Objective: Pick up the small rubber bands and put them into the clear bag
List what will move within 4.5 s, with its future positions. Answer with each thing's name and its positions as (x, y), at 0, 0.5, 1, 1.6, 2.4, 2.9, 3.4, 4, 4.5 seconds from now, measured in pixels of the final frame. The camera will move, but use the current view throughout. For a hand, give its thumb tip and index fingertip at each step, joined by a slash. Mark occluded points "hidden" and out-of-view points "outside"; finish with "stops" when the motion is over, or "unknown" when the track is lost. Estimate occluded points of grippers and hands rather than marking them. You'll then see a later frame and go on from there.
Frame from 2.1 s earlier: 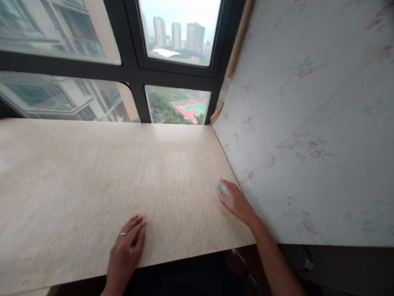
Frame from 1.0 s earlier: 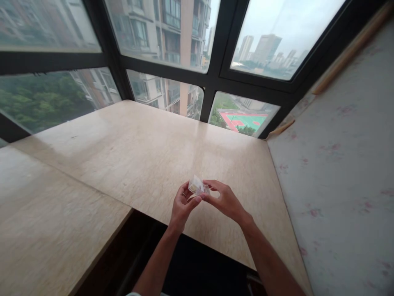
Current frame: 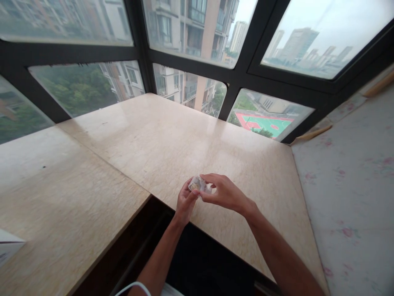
clear plastic box: (197, 185) (195, 192) (175, 176) (166, 155) (163, 149) (247, 191) (286, 216) (283, 215) (284, 214)
clear plastic lid: (199, 183) (200, 187) (238, 178) (238, 186) (239, 185) (300, 204) (308, 212) (299, 201) (306, 201)
bunch of small colored rubber bands: (196, 186) (194, 192) (175, 175) (168, 156) stops
left hand: (196, 189)/(196, 177) (194, 193)/(199, 181) (162, 173)/(174, 168) (171, 156)/(165, 151) (155, 143)/(160, 143) (243, 193)/(244, 178) (283, 226)/(286, 207) (282, 225)/(284, 207) (279, 221)/(281, 201)
right hand: (200, 193)/(198, 188) (203, 193)/(198, 191) (237, 182)/(235, 177) (239, 193)/(238, 186) (240, 192)/(239, 185) (308, 205)/(296, 201) (313, 213)/(310, 209) (298, 203)/(297, 194) (318, 210)/(314, 199)

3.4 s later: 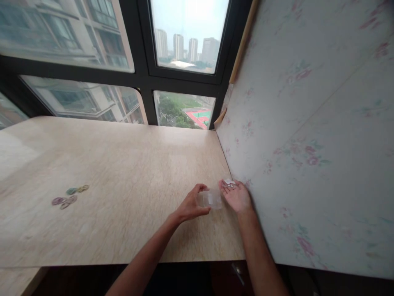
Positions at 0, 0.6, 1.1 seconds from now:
clear plastic box: (209, 199) (214, 196) (216, 194)
clear plastic lid: (229, 183) (224, 176) (220, 177)
left hand: (209, 209)/(208, 190) (215, 205)/(213, 188) (214, 203)/(212, 183)
right hand: (232, 182)/(230, 180) (223, 179)/(223, 171) (227, 181)/(225, 172)

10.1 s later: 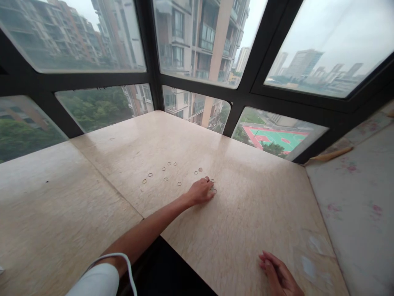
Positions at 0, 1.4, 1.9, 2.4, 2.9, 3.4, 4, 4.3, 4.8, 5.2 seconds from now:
red rubber band: hidden hidden hidden hidden (179, 168) (179, 168) (179, 168) (179, 168) (194, 179) (207, 188)
left hand: (214, 193)/(212, 188) (186, 165)/(188, 164) (195, 176)/(197, 175) (188, 179)/(195, 176) (211, 183)/(215, 179) (213, 176)/(213, 178) (202, 165)/(203, 163) (177, 168)/(175, 165) (183, 178)/(183, 177) (206, 190)/(209, 188)

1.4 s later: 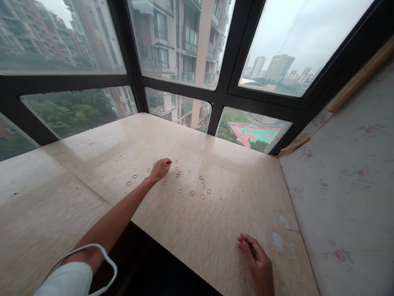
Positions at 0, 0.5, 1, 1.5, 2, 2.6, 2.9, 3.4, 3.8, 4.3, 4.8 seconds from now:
red rubber band: hidden hidden hidden (164, 168) (164, 168) (164, 168) (164, 168) (179, 177) (191, 185) (187, 190) (187, 190)
left hand: (170, 164)/(173, 164) (179, 174)/(181, 173) (173, 177)/(180, 174) (195, 179)/(199, 175) (197, 173)/(197, 175) (186, 163)/(187, 161) (162, 168)/(160, 165) (168, 177)/(168, 176) (190, 186)/(193, 184) (158, 166)/(159, 166) (180, 176)/(184, 174)

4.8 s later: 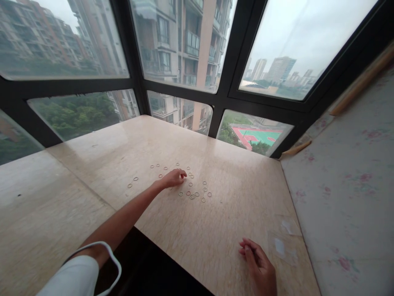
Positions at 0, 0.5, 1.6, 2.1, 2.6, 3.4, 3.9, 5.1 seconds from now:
red rubber band: (160, 176) (160, 176) (160, 176) (179, 172) stops
left hand: (181, 179)/(184, 177) (144, 167)/(141, 164) (154, 178)/(154, 176) (184, 179)/(185, 175) (191, 195)/(192, 197) (167, 187)/(168, 182) (167, 190)/(169, 187) (159, 190)/(163, 188)
right hand: (246, 245)/(243, 241) (247, 245)/(243, 242) (246, 244)/(244, 241) (246, 244)/(244, 241) (247, 244)/(244, 241) (246, 243)/(244, 241) (245, 242)/(242, 239) (181, 169)/(181, 168)

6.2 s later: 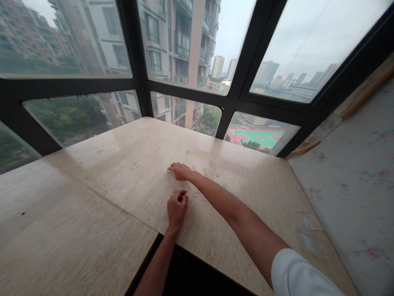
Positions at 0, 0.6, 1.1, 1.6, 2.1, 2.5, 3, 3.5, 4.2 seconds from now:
yellow rubber band: (228, 202) (228, 202) (228, 202) (228, 202) (228, 202) (227, 203) (243, 210) (287, 223) (300, 220)
left hand: (184, 195)/(187, 192) (185, 194)/(186, 191) (187, 196)/(185, 191) (202, 201)/(201, 197) (232, 203)/(230, 199) (227, 203)/(228, 206) (245, 207)/(245, 208) (293, 224)/(287, 221) (300, 221)/(303, 222)
right hand: (177, 174)/(171, 172) (260, 186)/(251, 183) (301, 261)/(290, 253) stops

